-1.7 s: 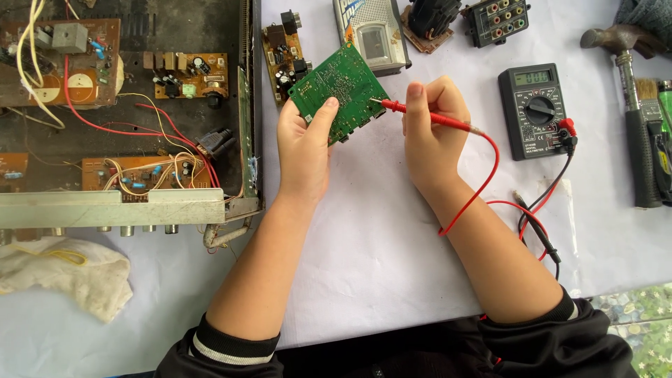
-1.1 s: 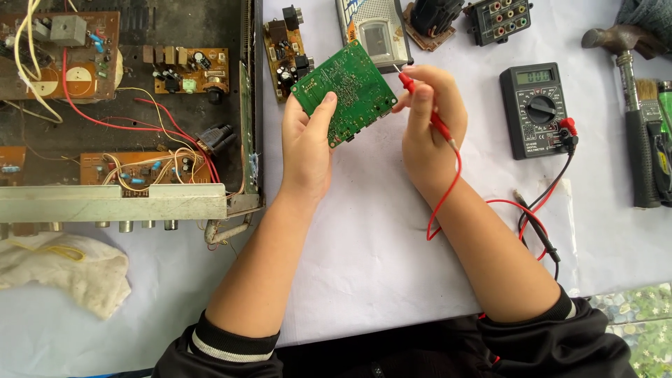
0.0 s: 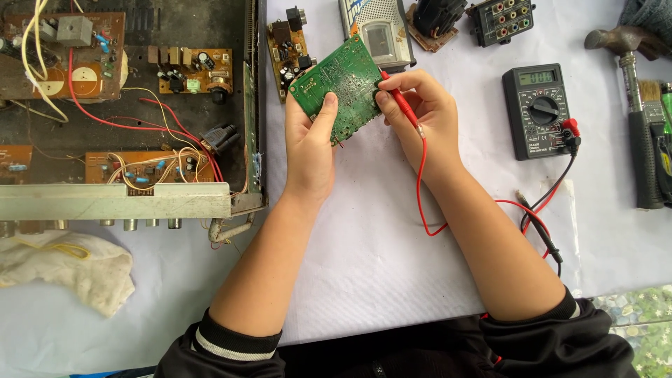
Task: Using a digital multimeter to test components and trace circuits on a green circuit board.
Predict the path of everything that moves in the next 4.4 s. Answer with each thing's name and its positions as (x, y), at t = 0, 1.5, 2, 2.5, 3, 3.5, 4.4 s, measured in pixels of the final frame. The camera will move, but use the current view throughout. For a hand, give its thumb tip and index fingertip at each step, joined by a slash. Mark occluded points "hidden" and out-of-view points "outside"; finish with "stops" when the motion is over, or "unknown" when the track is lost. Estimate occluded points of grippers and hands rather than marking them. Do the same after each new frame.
green circuit board: (338, 88) (325, 85) (325, 85) (324, 86) (325, 86) (336, 88) (345, 88)
red multimeter probe: (401, 102) (421, 101) (419, 100) (418, 98) (419, 98) (419, 118) (387, 131)
left hand: (331, 96)/(321, 70) (312, 88)/(311, 79) (312, 89)/(309, 77) (314, 88)/(310, 75) (314, 89)/(312, 74) (329, 91)/(327, 82) (330, 88)/(332, 78)
right hand: (379, 95)/(382, 92) (424, 75)/(394, 97) (415, 74)/(389, 98) (410, 73)/(388, 98) (409, 72)/(388, 99) (406, 97)/(385, 112) (365, 114)/(361, 116)

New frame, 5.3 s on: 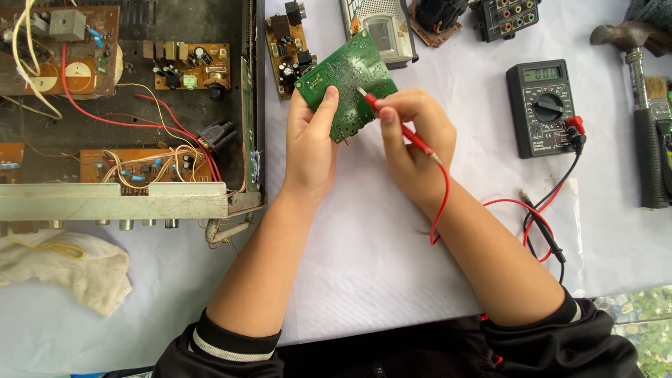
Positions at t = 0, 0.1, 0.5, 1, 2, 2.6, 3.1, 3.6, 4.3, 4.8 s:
red multimeter probe: (399, 125) (395, 130) (384, 133) (380, 140) (375, 138) (376, 135) (377, 133) (385, 125) (374, 132) (373, 133)
left hand: (334, 84)/(337, 79) (337, 85)/(340, 81) (328, 80)/(341, 79) (335, 80)/(349, 81) (329, 82)/(339, 81) (336, 83)/(341, 88) (333, 85)/(337, 90) (324, 85)/(339, 80) (309, 91)/(322, 78) (308, 97)/(321, 88)
right hand: (385, 109)/(376, 108) (382, 111)/(375, 113) (371, 116)/(370, 118) (366, 120)/(365, 119) (359, 124)/(360, 122) (362, 117)/(360, 117) (363, 117)/(361, 116) (373, 108)/(372, 109) (360, 116)/(364, 119) (361, 116)/(363, 119)

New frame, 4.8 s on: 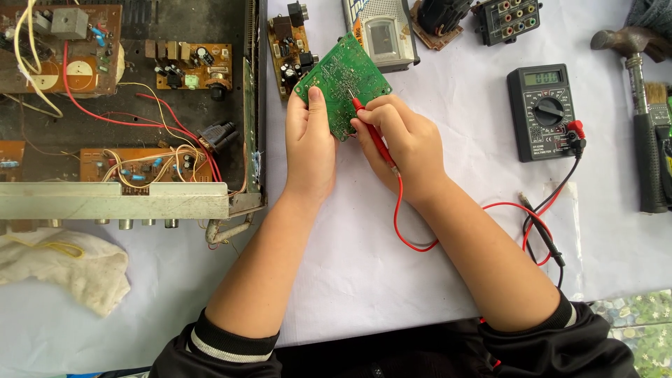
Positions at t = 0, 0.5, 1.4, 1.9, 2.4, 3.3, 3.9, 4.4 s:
green circuit board: (342, 86) (342, 86) (342, 86) (344, 89) (348, 86) (371, 99) stops
red multimeter probe: (374, 134) (373, 134) (374, 134) (379, 130) (429, 107) (395, 133) stops
left hand: (309, 98)/(322, 88) (311, 90)/(324, 79) (312, 91)/(322, 77) (325, 86)/(333, 76) (346, 101)/(336, 77) (350, 125)/(368, 74) (355, 122)/(380, 91) (353, 119)/(377, 91)
right hand: (362, 117)/(364, 120) (361, 118)/(363, 121) (361, 117)/(363, 120) (378, 105)/(376, 101) (424, 83)/(402, 80) (366, 116)/(377, 115) (364, 114)/(374, 114) (362, 115)/(371, 116)

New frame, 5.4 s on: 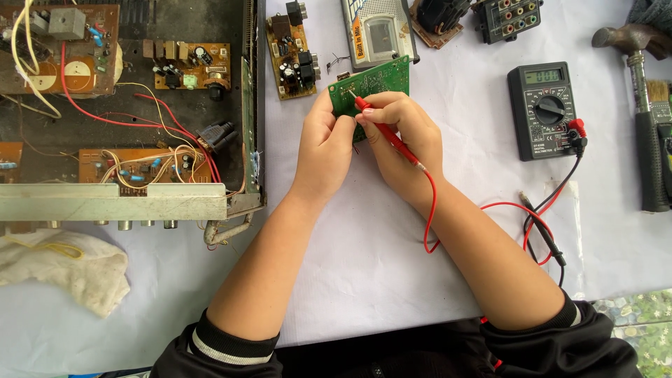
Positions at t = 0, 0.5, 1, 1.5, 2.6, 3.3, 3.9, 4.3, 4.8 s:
green circuit board: (370, 99) (356, 89) (356, 92) (359, 91) (362, 94) (360, 96) (352, 90) (346, 83) (348, 84)
red multimeter probe: (386, 132) (418, 110) (406, 110) (416, 103) (428, 100) (424, 101) (456, 97) (428, 104) (411, 111)
left hand: (352, 125)/(374, 88) (342, 113)/(352, 80) (341, 114)/(353, 85) (345, 113)/(354, 72) (341, 118)/(355, 74) (340, 117)/(355, 95) (326, 102)/(328, 99) (330, 98)/(322, 81) (327, 113)/(327, 76)
right hand: (361, 114)/(366, 119) (401, 88)/(406, 96) (390, 92)/(392, 81) (395, 88)/(398, 77) (405, 84)/(408, 79) (400, 82)/(405, 85) (442, 71)/(434, 64) (408, 81)/(388, 75) (393, 87)/(382, 75)

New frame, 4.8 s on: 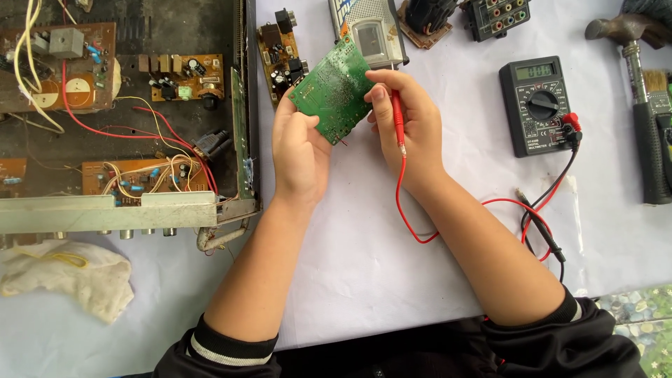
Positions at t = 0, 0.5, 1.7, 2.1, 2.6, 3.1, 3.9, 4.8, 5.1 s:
green circuit board: (336, 90) (346, 98) (363, 88) (327, 110) (329, 101) (344, 116) (354, 119) stops
red multimeter probe: (398, 113) (423, 105) (418, 117) (362, 154) (422, 123) (415, 137) (428, 139) (398, 136) (398, 137)
left hand: (317, 119)/(316, 82) (320, 124)/(328, 95) (310, 111)/(315, 71) (289, 92)/(323, 63) (296, 89)/(317, 58) (326, 110)/(343, 70) (342, 98)/(353, 89) (313, 92)/(351, 85) (311, 96)/(349, 85)
right hand: (379, 91)/(368, 80) (411, 79)/(397, 69) (404, 94)/(388, 85) (343, 136)/(320, 129) (413, 92)/(373, 114) (386, 107)/(394, 119) (412, 94)/(415, 109) (365, 105)/(376, 129) (364, 106)/(378, 130)

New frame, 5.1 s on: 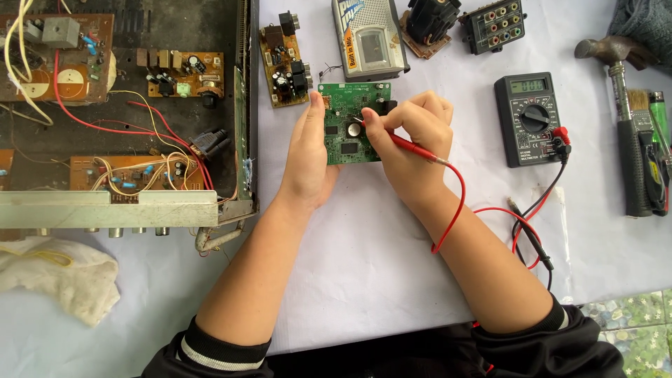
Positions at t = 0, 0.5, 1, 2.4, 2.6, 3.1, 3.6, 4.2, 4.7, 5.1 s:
red multimeter probe: (400, 142) (402, 141) (400, 140) (361, 145) (357, 146) (353, 154) (352, 154) (372, 166) (381, 159) (457, 112)
left hand: (315, 97)/(353, 88) (344, 103)/(357, 91) (342, 103)/(354, 94) (309, 92)/(331, 69) (309, 93)/(336, 68) (306, 94)/(336, 73) (287, 94)/(332, 74) (284, 93)/(330, 77) (300, 92)/(329, 78) (338, 123)/(325, 79)
right hand: (368, 109)/(380, 134) (370, 107)/(382, 134) (368, 106)/(380, 132) (344, 134)/(352, 142) (342, 134)/(349, 145) (344, 141)/(342, 146) (339, 141)/(344, 148) (373, 147)/(370, 170) (403, 122)/(379, 158) (498, 78)/(464, 113)

